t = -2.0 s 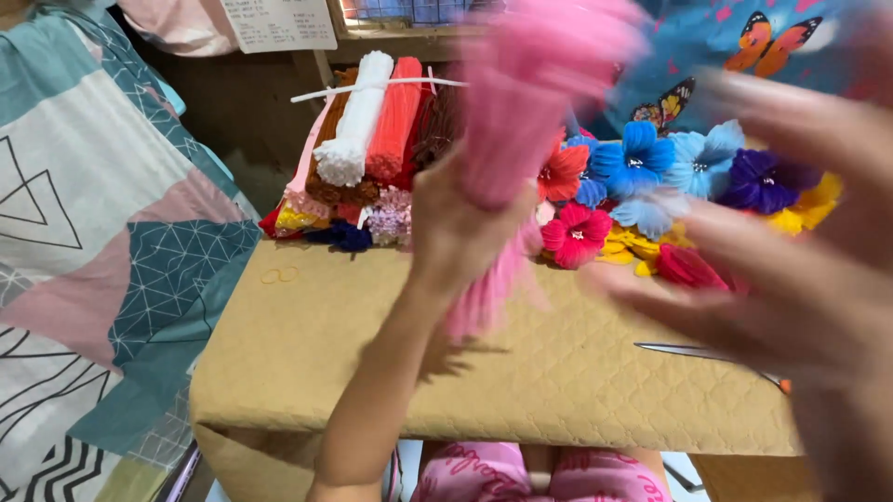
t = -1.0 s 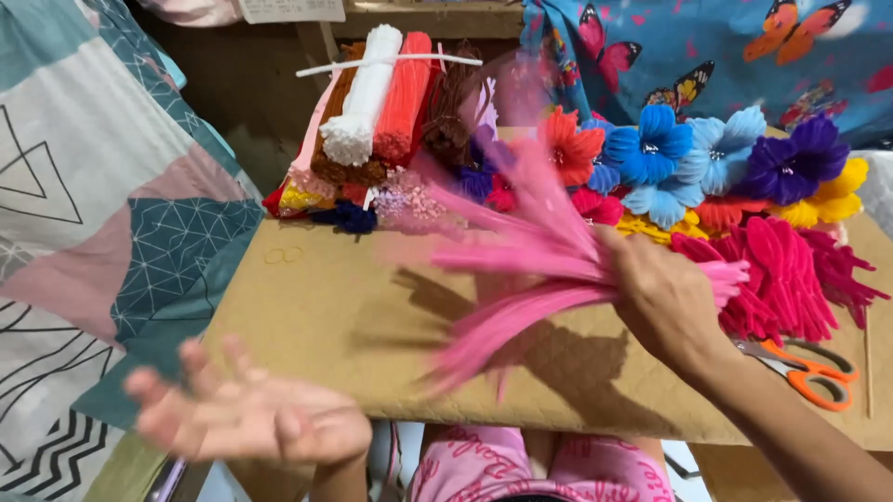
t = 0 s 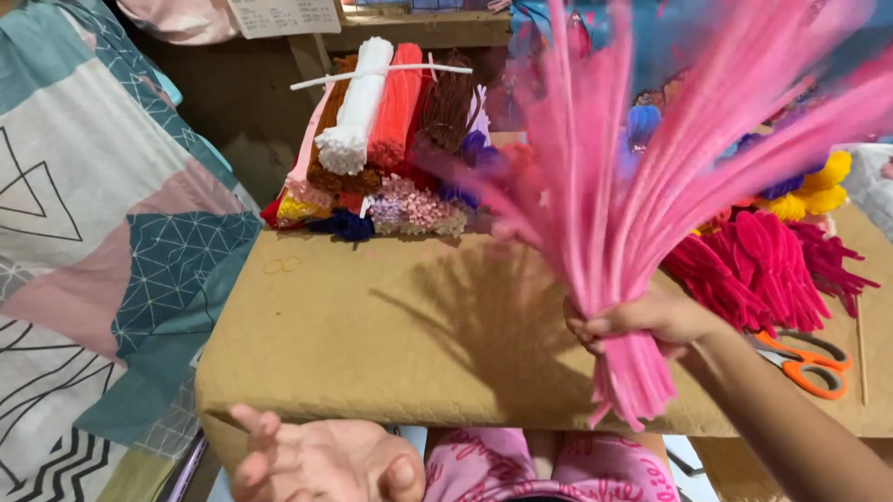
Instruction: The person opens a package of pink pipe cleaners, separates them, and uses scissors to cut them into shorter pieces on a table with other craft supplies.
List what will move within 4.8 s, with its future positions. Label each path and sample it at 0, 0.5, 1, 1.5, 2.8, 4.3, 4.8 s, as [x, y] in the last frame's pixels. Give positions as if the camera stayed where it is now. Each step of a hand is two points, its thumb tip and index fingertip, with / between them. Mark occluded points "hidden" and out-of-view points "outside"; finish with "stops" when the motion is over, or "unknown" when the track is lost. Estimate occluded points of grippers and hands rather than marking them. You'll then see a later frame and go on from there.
large bundle of pink pipe cleaners: [628, 216] [573, 192] [515, 285] [529, 287] [525, 280] [526, 257] [526, 257]
left hand: [393, 478]/[292, 497] [463, 470]/[450, 445] [506, 329]/[501, 293] [482, 328]/[508, 292] [511, 327]/[494, 285] [503, 221]/[516, 204] [427, 209]/[437, 191]
right hand: [591, 325]/[585, 313] [581, 289]/[601, 279] [555, 286]/[542, 264] [578, 262]/[561, 231] [603, 318]/[587, 290] [553, 257]/[551, 248] [578, 250]/[574, 247]

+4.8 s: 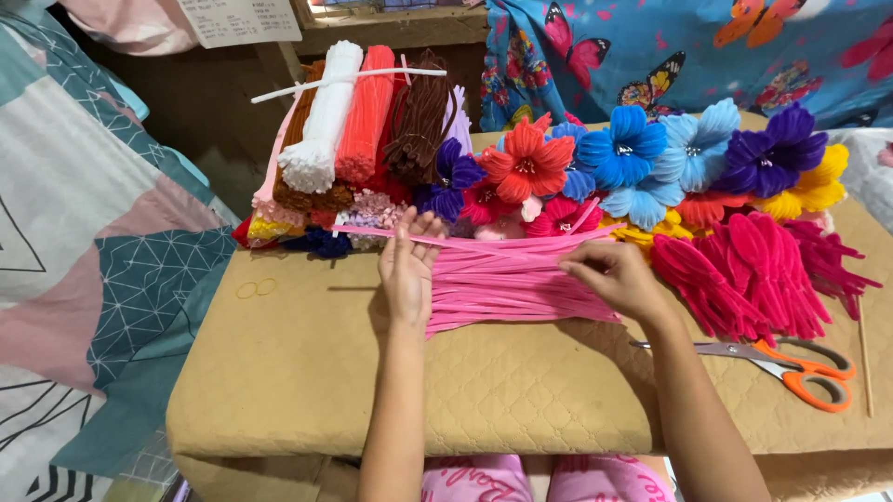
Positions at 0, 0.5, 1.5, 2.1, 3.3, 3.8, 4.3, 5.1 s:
small bunch of pink pipe cleaners: hidden hidden [513, 353] [508, 382] [508, 394] [510, 399] [516, 405] [504, 400]
left hand: [400, 231]/[411, 209] [424, 236]/[381, 216] [501, 300]/[525, 277] [520, 350]/[547, 361] [528, 349]/[542, 365] [523, 345]/[534, 390] [527, 349]/[538, 364] [509, 341]/[534, 356]
right hand: [564, 268]/[559, 265] [571, 261]/[567, 236] [520, 395]/[515, 412] [546, 282]/[547, 284] [504, 339]/[501, 333] [521, 320]/[493, 270] [505, 320]/[483, 296] [513, 319]/[497, 322]

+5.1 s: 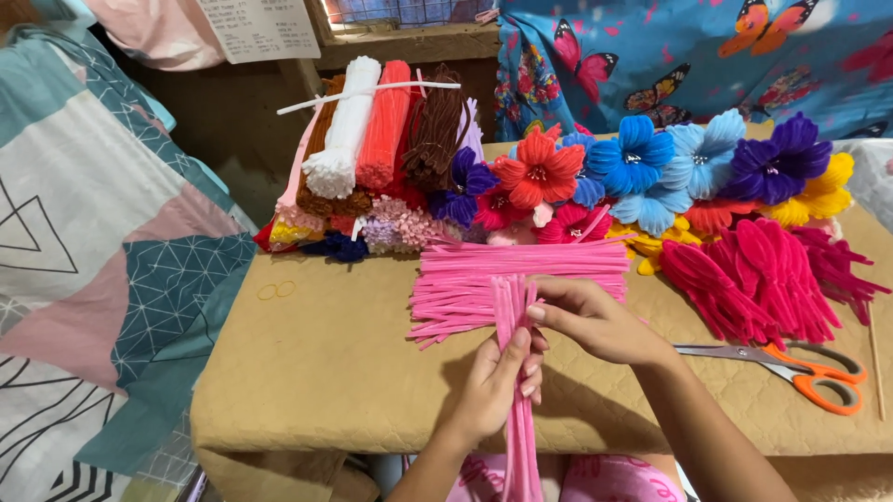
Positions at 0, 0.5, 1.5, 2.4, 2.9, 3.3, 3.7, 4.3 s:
small bunch of pink pipe cleaners: [519, 390] [520, 396] [524, 402] [522, 399] [524, 402] [526, 404] [523, 399] [499, 375]
left hand: [523, 335]/[547, 351] [527, 341]/[549, 361] [535, 346]/[554, 366] [531, 338]/[541, 361] [534, 335]/[544, 366] [530, 332]/[548, 359] [525, 327]/[546, 352] [492, 285]/[518, 298]
right hand: [528, 312]/[512, 316] [517, 325]/[487, 275] [518, 328]/[493, 300] [520, 308]/[500, 268] [518, 311]/[495, 291] [522, 315]/[497, 290] [529, 301]/[532, 308] [540, 405]/[510, 396]

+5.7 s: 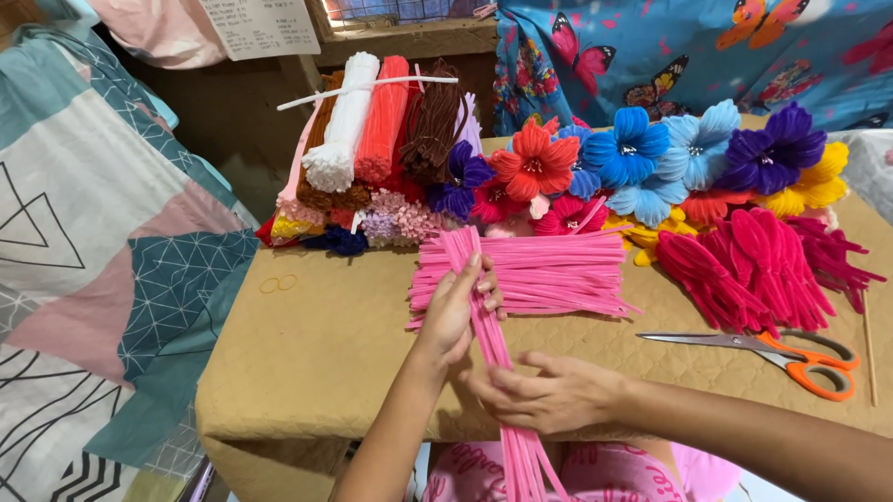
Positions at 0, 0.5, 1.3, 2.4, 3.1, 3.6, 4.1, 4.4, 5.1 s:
small bunch of pink pipe cleaners: [497, 360] [504, 361] [490, 314] [483, 306] [447, 289] [455, 290] [469, 299] stops
left hand: [477, 257]/[492, 266] [488, 260]/[509, 267] [442, 308]/[482, 269] [498, 274]/[512, 298] [417, 233]/[436, 265] [429, 232]/[450, 264] [455, 246]/[475, 290] [448, 245]/[467, 292] [456, 256]/[472, 290]
right hand: [511, 403]/[485, 397] [499, 416]/[490, 423] [488, 361]/[491, 391] [483, 353]/[492, 388] [521, 306]/[501, 285] [501, 323]/[497, 313] [494, 316]/[495, 311] [492, 338]/[487, 280] [480, 332]/[495, 326]

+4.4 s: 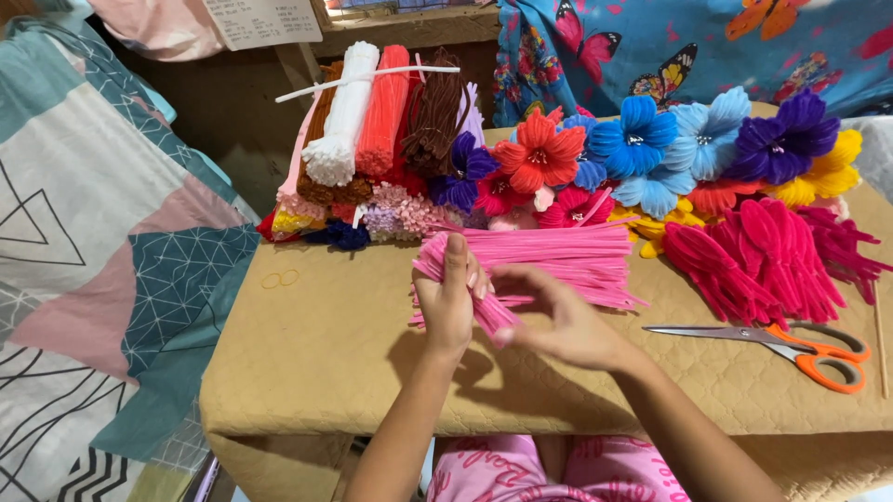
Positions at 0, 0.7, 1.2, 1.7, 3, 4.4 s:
small bunch of pink pipe cleaners: [469, 287] [471, 290] [475, 297] [521, 303] [506, 336] [479, 335]
left hand: [452, 238]/[471, 286] [460, 249]/[477, 284] [414, 261]/[439, 290] [509, 297]/[511, 287] [517, 341]/[512, 319] [489, 305]/[496, 355]
right hand: [497, 332]/[492, 273] [484, 326]/[500, 320] [495, 315]/[499, 320] [536, 330]/[539, 318] [554, 285]/[583, 324] [818, 368]/[811, 336]

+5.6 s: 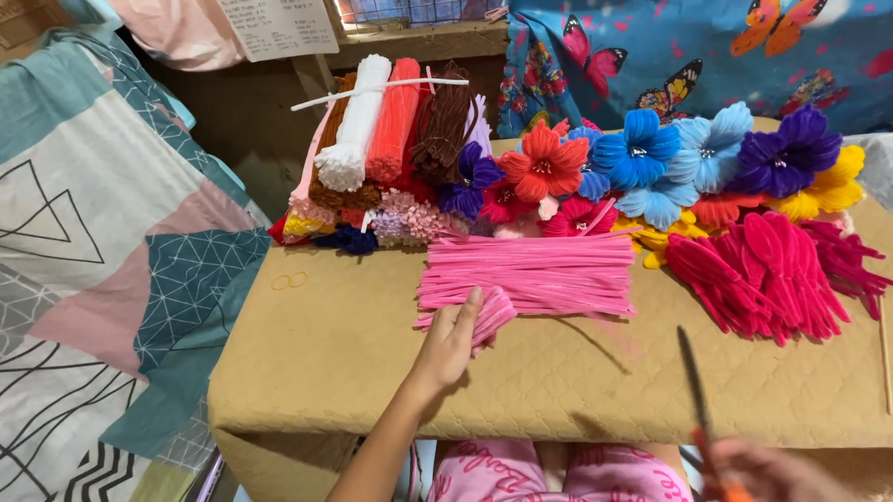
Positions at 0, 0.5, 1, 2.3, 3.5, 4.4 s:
small bunch of pink pipe cleaners: [467, 329] [477, 324] [507, 358] [495, 377] [490, 375] [473, 365]
orange-handled scissors: [705, 439] [659, 431] [577, 417] [569, 413] [574, 408] [565, 402]
left hand: [476, 294]/[494, 345] [482, 296]/[489, 349] [529, 336]/[516, 385] [517, 364]/[480, 394] [512, 363]/[484, 392] [503, 356]/[483, 377]

